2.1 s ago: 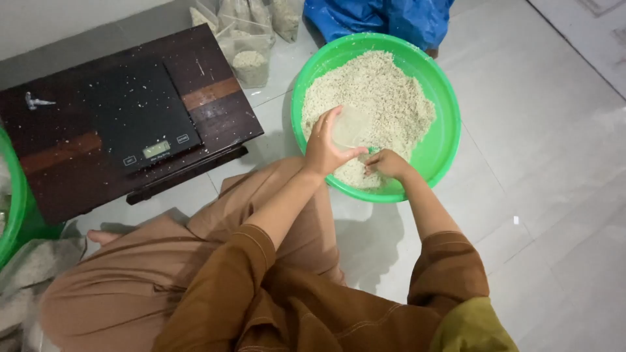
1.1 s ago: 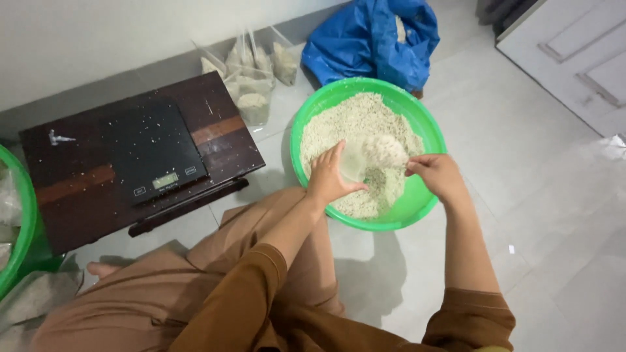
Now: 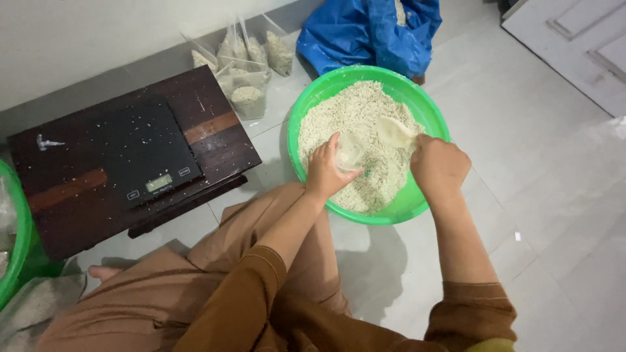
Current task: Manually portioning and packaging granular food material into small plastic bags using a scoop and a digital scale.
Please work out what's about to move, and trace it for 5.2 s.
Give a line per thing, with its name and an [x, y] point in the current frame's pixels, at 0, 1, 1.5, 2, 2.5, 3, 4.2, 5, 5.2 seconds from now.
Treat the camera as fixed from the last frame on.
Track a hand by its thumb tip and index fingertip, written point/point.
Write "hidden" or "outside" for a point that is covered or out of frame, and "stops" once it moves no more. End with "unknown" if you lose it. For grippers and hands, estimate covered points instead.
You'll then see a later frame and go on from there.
small cream plastic scoop: [397, 133] [378, 146] [376, 146] [384, 147] [382, 150] [378, 150] [372, 163] [393, 134] [380, 140]
left hand: [363, 172]/[338, 133] [359, 157]/[328, 126] [360, 158]/[329, 126] [361, 160]/[332, 126] [363, 163]/[337, 128] [362, 162]/[335, 128] [365, 163]/[338, 127] [368, 168]/[335, 124] [366, 169]/[334, 124]
right hand: [424, 152]/[420, 146] [392, 158]/[392, 155] [392, 158]/[391, 155] [400, 162]/[400, 158] [397, 161]/[396, 161] [395, 163]/[393, 160] [383, 170]/[379, 169] [419, 151]/[410, 149] [405, 154]/[398, 160]

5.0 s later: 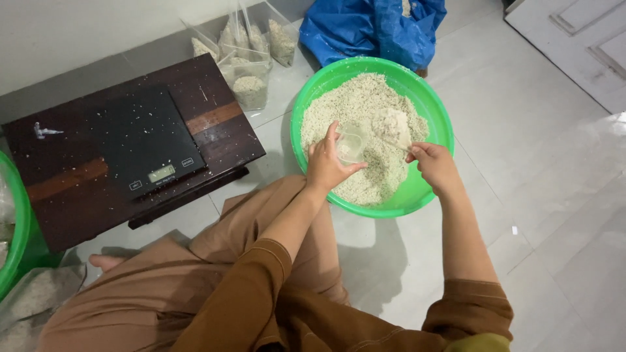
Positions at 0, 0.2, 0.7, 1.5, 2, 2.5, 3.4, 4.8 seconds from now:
small cream plastic scoop: [393, 133] [381, 139] [373, 139] [396, 140] [370, 160] [394, 134] [397, 128] hidden
left hand: [368, 167]/[336, 122] [366, 168]/[335, 122] [363, 167]/[338, 124] [363, 166]/[333, 123] [363, 165]/[332, 123] [366, 168]/[333, 120] [366, 166]/[331, 121] [365, 182]/[337, 126]
right hand: [418, 150]/[410, 149] [405, 154]/[398, 159] [398, 160]/[399, 161] [413, 156]/[410, 155] [383, 167]/[378, 169] [418, 153]/[412, 153] [421, 149]/[418, 150] [378, 141]/[380, 140]

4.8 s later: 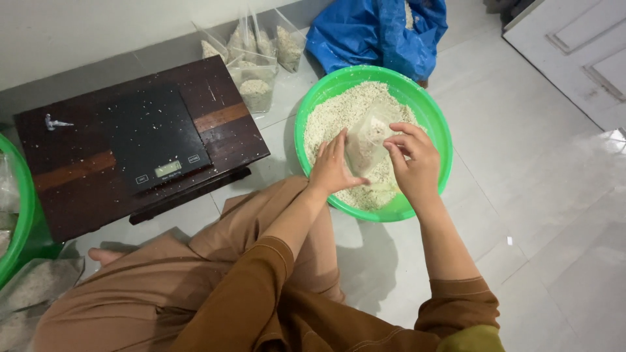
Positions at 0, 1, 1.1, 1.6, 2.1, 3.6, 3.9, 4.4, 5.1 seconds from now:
small cream plastic scoop: hidden [382, 185] [380, 185] [379, 175] [384, 163] [417, 137] [375, 184] [378, 192] [384, 203]
left hand: [370, 183]/[345, 127] [359, 166]/[343, 134] [359, 167]/[342, 134] [360, 165]/[342, 133] [360, 165]/[343, 131] [358, 167]/[345, 135] [359, 164]/[344, 134] [357, 166]/[345, 134] [363, 180]/[344, 137]
right hand: [386, 142]/[387, 141] [392, 188]/[395, 185] [401, 188]/[398, 190] [392, 174]/[391, 175] [400, 171]/[396, 174] [438, 158]/[437, 162] [390, 189]/[389, 190] [368, 158]/[380, 142] [386, 140]/[387, 140]

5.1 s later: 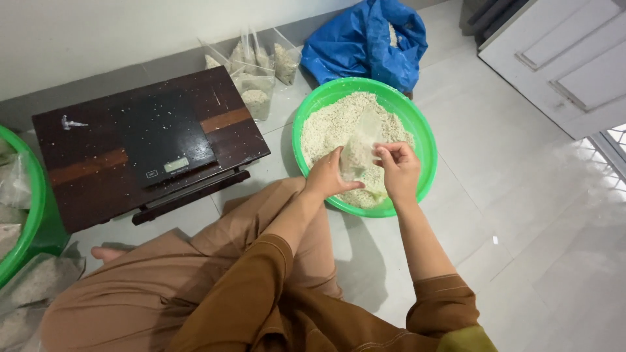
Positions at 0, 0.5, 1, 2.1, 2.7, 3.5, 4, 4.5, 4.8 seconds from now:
clear zip bag of grains: [362, 149] [359, 149] [260, 133] [151, 127] stops
left hand: [360, 188]/[341, 148] [367, 186]/[339, 133] [238, 120]/[241, 99] [103, 148]/[85, 110] [104, 255]/[99, 232] [103, 252]/[97, 228] stops
right hand: [381, 148]/[382, 148] [382, 145]/[386, 145] [289, 105]/[296, 103] [206, 129]/[205, 90] [255, 195]/[253, 180] [260, 189]/[263, 187] [261, 189]/[272, 191] [256, 191]/[256, 183] [259, 191]/[264, 181]

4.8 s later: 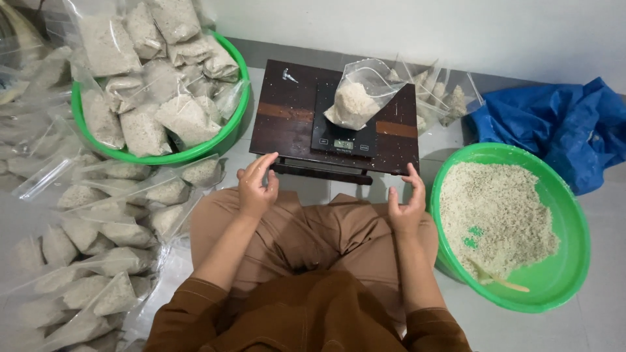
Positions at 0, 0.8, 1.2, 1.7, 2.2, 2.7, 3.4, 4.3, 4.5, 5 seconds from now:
clear zip bag of grains: [358, 99] [340, 104] [332, 129] [292, 186] [205, 257] [76, 343] outside outside outside outside
left hand: [271, 172]/[278, 154] [342, 96]/[334, 77] [328, 108]/[326, 105] [287, 168]/[284, 165] [200, 241]/[197, 242] [66, 331]/[64, 327] outside outside outside outside
right hand: [391, 187]/[401, 180] [351, 107]/[366, 78] [343, 117]/[351, 109] [304, 168]/[307, 160] [212, 234]/[215, 227] [98, 292]/[106, 286] outside [159, 333]/[153, 333] [173, 341]/[176, 344] [187, 327]/[192, 329]

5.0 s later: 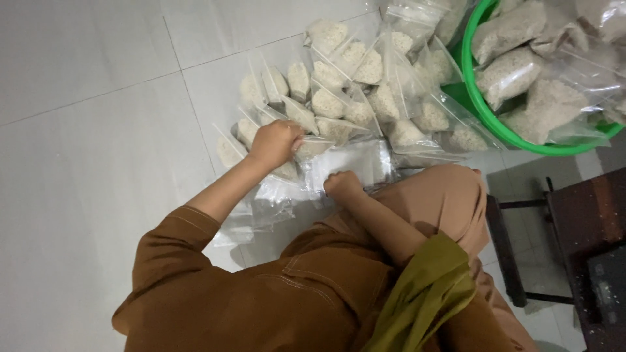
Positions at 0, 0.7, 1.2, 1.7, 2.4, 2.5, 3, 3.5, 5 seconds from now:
empty clear zip bag: hidden [373, 148] [502, 192] outside outside outside outside outside outside
left hand: [299, 140]/[297, 141] [331, 137]/[347, 123] [467, 172]/[482, 157] outside outside outside outside outside outside
right hand: [334, 182]/[334, 187] [407, 164]/[413, 161] [532, 212]/[532, 208] outside outside outside outside outside outside

